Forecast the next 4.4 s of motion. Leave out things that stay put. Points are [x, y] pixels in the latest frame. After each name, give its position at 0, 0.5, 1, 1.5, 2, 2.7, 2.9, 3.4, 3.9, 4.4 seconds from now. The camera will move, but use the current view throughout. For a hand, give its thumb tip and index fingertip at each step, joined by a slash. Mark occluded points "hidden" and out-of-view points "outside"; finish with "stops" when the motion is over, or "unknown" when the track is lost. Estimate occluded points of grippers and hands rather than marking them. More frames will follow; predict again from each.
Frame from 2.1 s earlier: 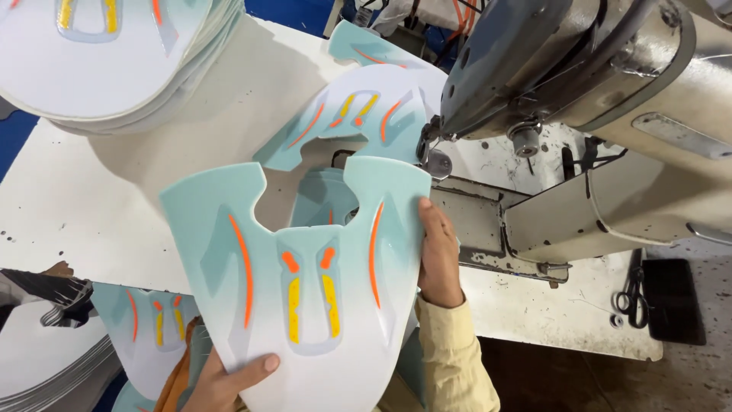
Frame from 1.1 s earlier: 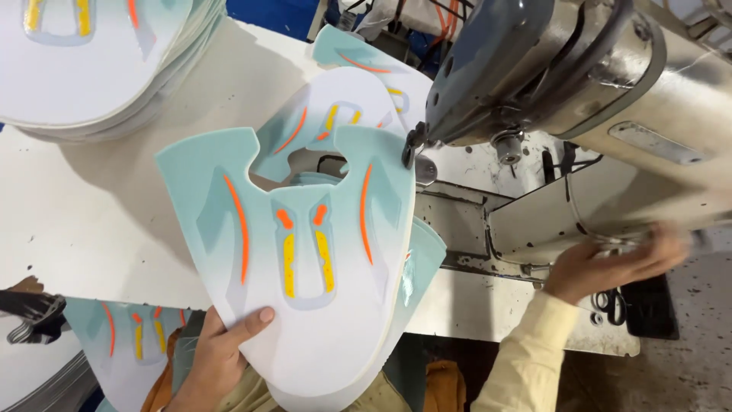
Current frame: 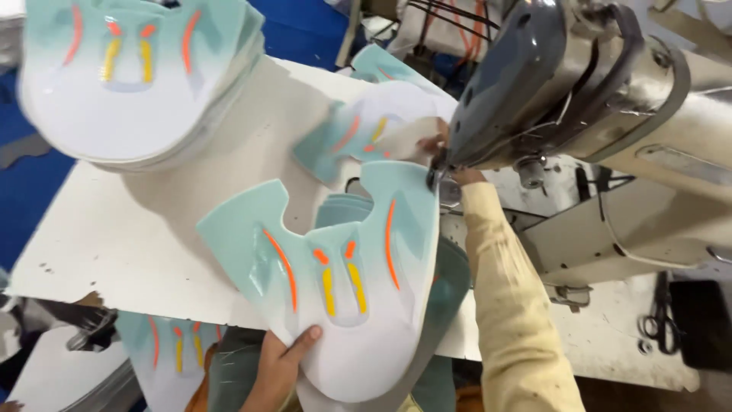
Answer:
teal and white shoe upper: [372, 130] [413, 127] stops
teal and white shoe upper: [341, 280] [337, 267] [341, 212] [354, 166] [363, 130] [313, 146] [301, 173] [342, 229] [351, 200] [363, 164]
left hand: [318, 324]/[306, 295] [306, 327]/[301, 310] [302, 260]/[301, 243] [315, 212]/[311, 189] [330, 168]/[327, 150] [344, 222]/[344, 213] [352, 253]/[353, 247] [298, 334]/[316, 283] [364, 309]/[347, 256] [382, 252]/[364, 207]
right hand: [441, 126]/[436, 117] [411, 283]/[408, 268] [423, 233]/[412, 216] [416, 247]/[398, 240] [425, 216]/[402, 217] [428, 214]/[405, 212] [412, 224]/[397, 222] [435, 219]/[418, 207] [433, 217]/[417, 203] [431, 216]/[413, 201]

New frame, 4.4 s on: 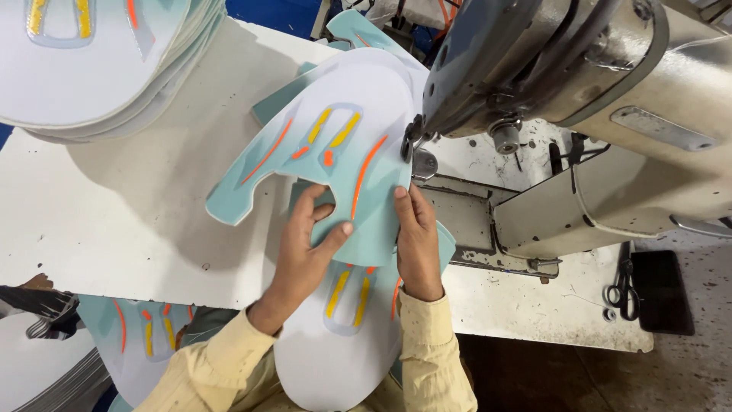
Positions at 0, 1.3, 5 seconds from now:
teal and white shoe upper: [329, 137] [338, 80] [333, 95]
left hand: [353, 226]/[333, 182] [372, 126]/[357, 96] [301, 295]/[284, 265]
right hand: [400, 187]/[383, 174] [623, 223]/[659, 220] [622, 152]/[615, 136]

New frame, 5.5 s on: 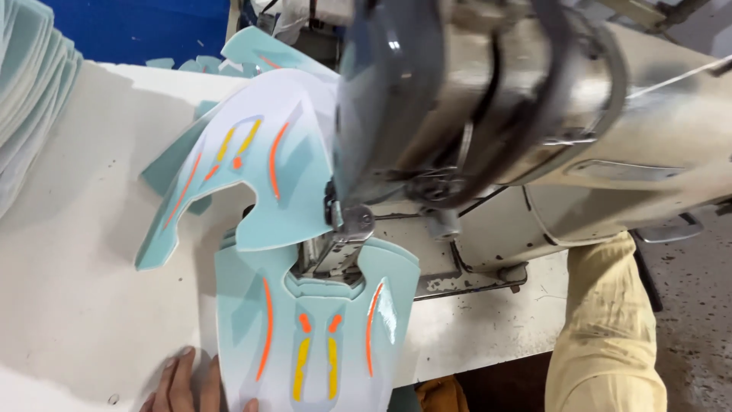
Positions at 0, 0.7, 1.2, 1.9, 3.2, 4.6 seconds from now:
teal and white shoe upper: [317, 360] [317, 360] [317, 360] [317, 360] [242, 379] [256, 336]
left hand: [252, 392]/[217, 356] [250, 392]/[217, 358] [240, 395]/[206, 361] outside outside outside
right hand: [526, 164]/[516, 146] [561, 172]/[548, 150] [630, 110]/[612, 86] outside/[398, 376] [324, 272]/[307, 294] [615, 269]/[647, 264]

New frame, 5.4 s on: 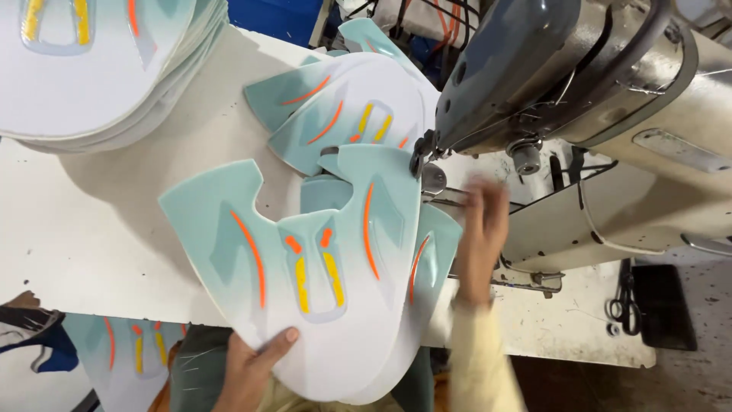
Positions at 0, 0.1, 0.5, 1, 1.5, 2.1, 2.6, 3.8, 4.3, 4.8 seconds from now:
teal and white shoe upper: [317, 272] [313, 272] [306, 245] [319, 198] [331, 144] [331, 104] [287, 118] [322, 201] [332, 154] [332, 118]
left hand: [293, 330]/[287, 308] [279, 330]/[276, 311] [262, 295]/[260, 281] [272, 244]/[272, 226] [285, 189]/[278, 166] [297, 145]/[289, 127] [299, 202]/[296, 199] [324, 307]/[315, 254] [342, 249]/[329, 194] [360, 197]/[341, 143]
right hand: [476, 192]/[472, 185] [446, 264]/[417, 246] [394, 266]/[377, 253] [406, 216]/[384, 208] [393, 244]/[383, 220] [400, 202]/[376, 204] [403, 203]/[377, 209] [406, 210]/[390, 197] [403, 223]/[387, 208] [407, 224]/[385, 222]

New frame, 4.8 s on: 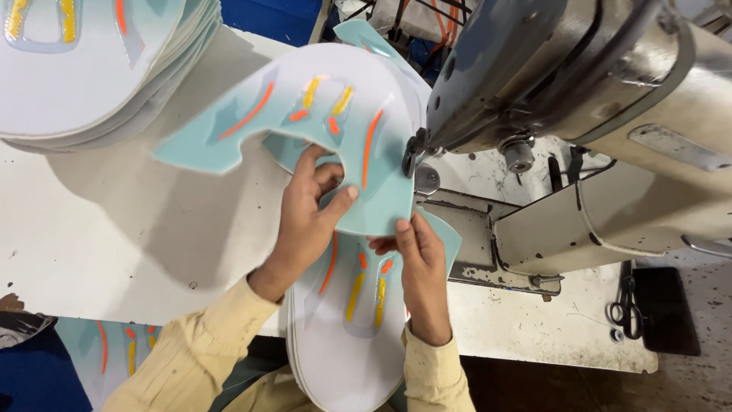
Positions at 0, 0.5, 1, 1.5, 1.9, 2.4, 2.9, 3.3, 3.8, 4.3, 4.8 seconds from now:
teal and white shoe upper: [324, 105] [328, 82] [332, 135] stops
teal and white shoe upper: [366, 298] [366, 298] [366, 298] [361, 302] [313, 331] [297, 321] [295, 327] [296, 326] [304, 318] [305, 302] [310, 256]
left hand: [355, 190]/[337, 136] [361, 149]/[345, 102] [319, 191]/[321, 168] [319, 345]/[283, 290] [271, 396]/[273, 359] [283, 320]/[256, 269] [232, 242]/[226, 236] [100, 398]/[103, 383] [269, 382]/[266, 346] [278, 376]/[258, 320] [275, 323]/[266, 296]
right hand: [402, 218]/[381, 216] [568, 204]/[582, 183] [588, 273]/[601, 261] [422, 321]/[446, 297] [408, 309]/[404, 260] [395, 273]/[392, 249] [390, 280]/[385, 257] [393, 277]/[385, 257] [404, 234]/[391, 218] [414, 192]/[392, 215] [684, 222]/[692, 205]

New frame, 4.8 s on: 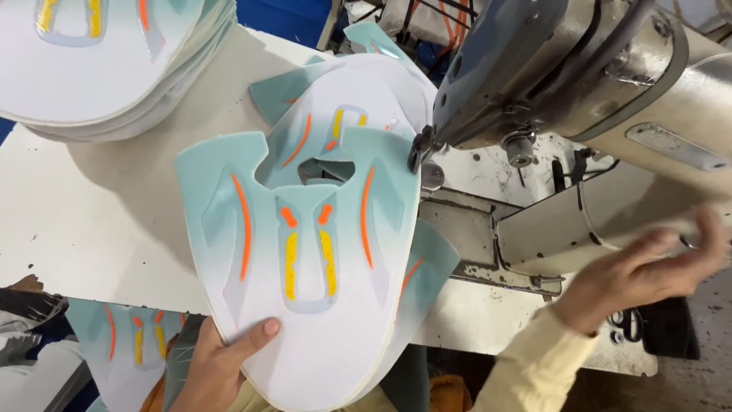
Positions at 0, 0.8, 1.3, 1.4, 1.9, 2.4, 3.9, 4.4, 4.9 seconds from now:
teal and white shoe upper: [345, 114] [342, 113] [358, 89] stops
teal and white shoe upper: [309, 252] [314, 261] [314, 256] [309, 262] [313, 230] [319, 170] [273, 113] [294, 194] [313, 191]
left hand: [274, 317]/[264, 291] [289, 317]/[285, 293] [292, 311]/[284, 288] [283, 320]/[276, 298] [261, 292]/[264, 275] [277, 220]/[276, 193] [311, 200]/[315, 195] [250, 303]/[271, 264] [320, 299]/[309, 251]
right hand: [678, 225]/[687, 208] [423, 146]/[427, 120] [406, 167]/[402, 152] [444, 184]/[433, 174] [396, 234]/[379, 224] [390, 218]/[377, 207] [399, 194]/[373, 206] [392, 201]/[379, 194] [404, 200]/[389, 191]

